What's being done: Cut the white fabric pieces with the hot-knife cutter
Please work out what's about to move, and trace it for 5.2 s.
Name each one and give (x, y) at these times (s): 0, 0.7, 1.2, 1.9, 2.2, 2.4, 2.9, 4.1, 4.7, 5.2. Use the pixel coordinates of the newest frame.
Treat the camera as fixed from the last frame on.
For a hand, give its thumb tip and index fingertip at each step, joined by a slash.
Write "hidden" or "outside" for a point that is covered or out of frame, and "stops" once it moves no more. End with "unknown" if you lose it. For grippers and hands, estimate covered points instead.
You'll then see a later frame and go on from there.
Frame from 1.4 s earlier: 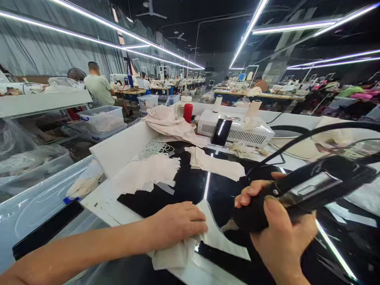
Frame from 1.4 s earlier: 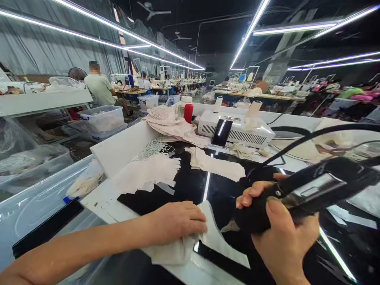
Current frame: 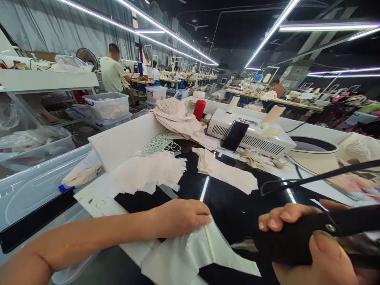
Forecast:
black hot-knife cutter: (335, 237) (299, 195) (310, 205) (318, 207) (307, 207) (304, 206) (321, 214) (318, 214) (363, 248) (351, 236)
white fabric piece: (199, 249) (199, 250) (197, 251) (194, 253) (194, 253) (194, 253) (192, 255) (187, 256) (194, 242) (194, 242)
left hand: (199, 217)/(207, 222) (199, 221)/(210, 224) (199, 221)/(207, 225) (205, 227)/(213, 232) (203, 229)/(211, 235) (203, 231)/(211, 237) (203, 231)/(212, 238) (202, 231)/(212, 237) (216, 250)/(219, 258) (214, 250)/(222, 257)
right hand: (300, 221)/(320, 204) (251, 180)/(270, 173) (264, 189)/(280, 181) (277, 195)/(294, 186) (273, 196)/(288, 187) (271, 197)/(284, 187) (280, 206)/(298, 196) (283, 208)/(303, 197) (325, 242)/(348, 229) (319, 233)/(343, 220)

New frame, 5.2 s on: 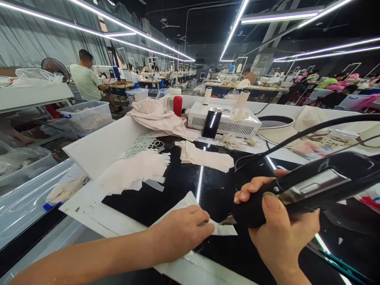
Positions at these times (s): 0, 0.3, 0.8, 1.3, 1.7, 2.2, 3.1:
black hot-knife cutter: (303, 188) (292, 185) (285, 181) (286, 175) (298, 168) (315, 170) (315, 170)
white fabric piece: (184, 226) (184, 227) (185, 227) (181, 234) (176, 229) (194, 213) (200, 160)
left hand: (202, 227)/(209, 231) (204, 228)/(210, 230) (205, 228)/(210, 229) (197, 206)/(205, 206) (201, 210)/(202, 211) (205, 180)/(204, 179) (193, 148)/(189, 146)
right hand: (258, 185)/(276, 172) (247, 181)/(264, 171) (238, 177)/(255, 167) (247, 176)/(264, 165) (306, 197)/(332, 184) (202, 210)/(191, 201) (213, 152)/(214, 152)

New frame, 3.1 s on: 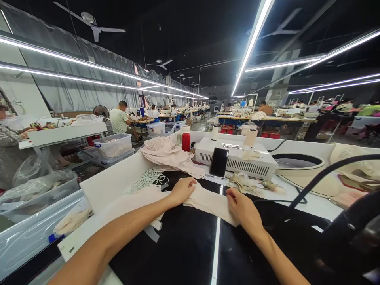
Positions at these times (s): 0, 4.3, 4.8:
black hot-knife cutter: (359, 241) hidden outside
white fabric piece: (209, 201) (202, 207) (202, 207)
left hand: (200, 186)/(196, 184) outside outside

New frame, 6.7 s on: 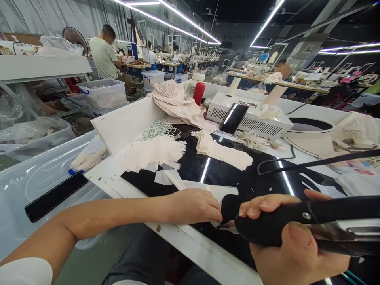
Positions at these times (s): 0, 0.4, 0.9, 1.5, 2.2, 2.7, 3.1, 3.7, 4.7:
black hot-knife cutter: (324, 223) (324, 223) (324, 223) (323, 223) (324, 219) (320, 219) (323, 218) (315, 213) (357, 200)
white fabric piece: (203, 192) (203, 191) (202, 191) (203, 191) (202, 191) (202, 190) (202, 190) (201, 191) (191, 211)
left hand: (215, 218)/(218, 223) (221, 222)/(219, 223) (218, 221)/(216, 222) (212, 223)/(213, 226) (209, 222)/(213, 225) (210, 222)/(212, 225) (210, 222)/(212, 225) (210, 224)/(215, 219) (227, 219)/(228, 218)
right hand: (279, 212)/(308, 194) (282, 212)/(311, 196) (281, 210)/(313, 196) (282, 208)/(312, 194) (281, 202)/(312, 191) (275, 202)/(303, 190) (280, 200)/(306, 189) (271, 198)/(295, 188) (310, 186)/(330, 181)

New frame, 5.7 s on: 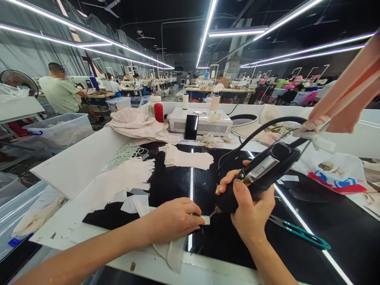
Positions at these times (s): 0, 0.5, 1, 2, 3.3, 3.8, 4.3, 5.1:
black hot-knife cutter: (257, 175) (262, 174) (254, 175) (257, 178) (258, 181) (255, 175) (253, 175) (269, 183)
white fabric piece: (169, 230) (170, 229) (169, 230) (169, 230) (167, 232) (157, 219) (154, 218) (169, 225)
left hand: (201, 227)/(204, 225) (201, 227)/(204, 226) (200, 227)/(204, 226) (199, 222)/(203, 220) (192, 221)/(193, 231) (182, 218)/(197, 229) (177, 225)/(199, 230) (185, 240)/(194, 249)
right hand: (230, 176)/(245, 164) (235, 174)/(245, 166) (229, 176)/(239, 173) (229, 178)/(244, 167) (229, 182)/(246, 170) (224, 178)/(241, 179) (225, 178)/(242, 181) (233, 181)/(251, 170)

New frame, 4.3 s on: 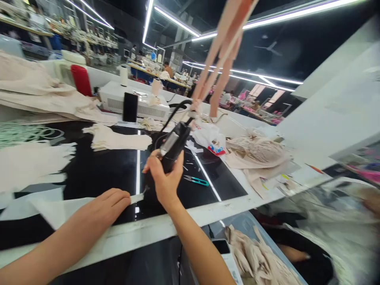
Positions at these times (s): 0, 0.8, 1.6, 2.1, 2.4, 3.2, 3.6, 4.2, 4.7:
black hot-knife cutter: (170, 148) (178, 152) (166, 153) (166, 153) (166, 153) (171, 152) (173, 155) (170, 158) (168, 159)
white fabric piece: (74, 214) (99, 214) (99, 214) (97, 214) stops
left hand: (109, 210)/(133, 206) (119, 220)/(128, 223) (123, 217)/(131, 220) (127, 211)/(134, 211) (127, 212)/(135, 211) (127, 212)/(134, 212) (127, 211)/(134, 212) (130, 214)/(134, 212) (130, 216)/(134, 213)
right hand: (149, 153)/(163, 154) (155, 154)/(170, 145) (145, 157)/(160, 147) (145, 157)/(160, 145) (146, 157)/(161, 146) (150, 157)/(165, 147) (151, 159)/(167, 148) (148, 163)/(163, 150) (146, 164)/(160, 150)

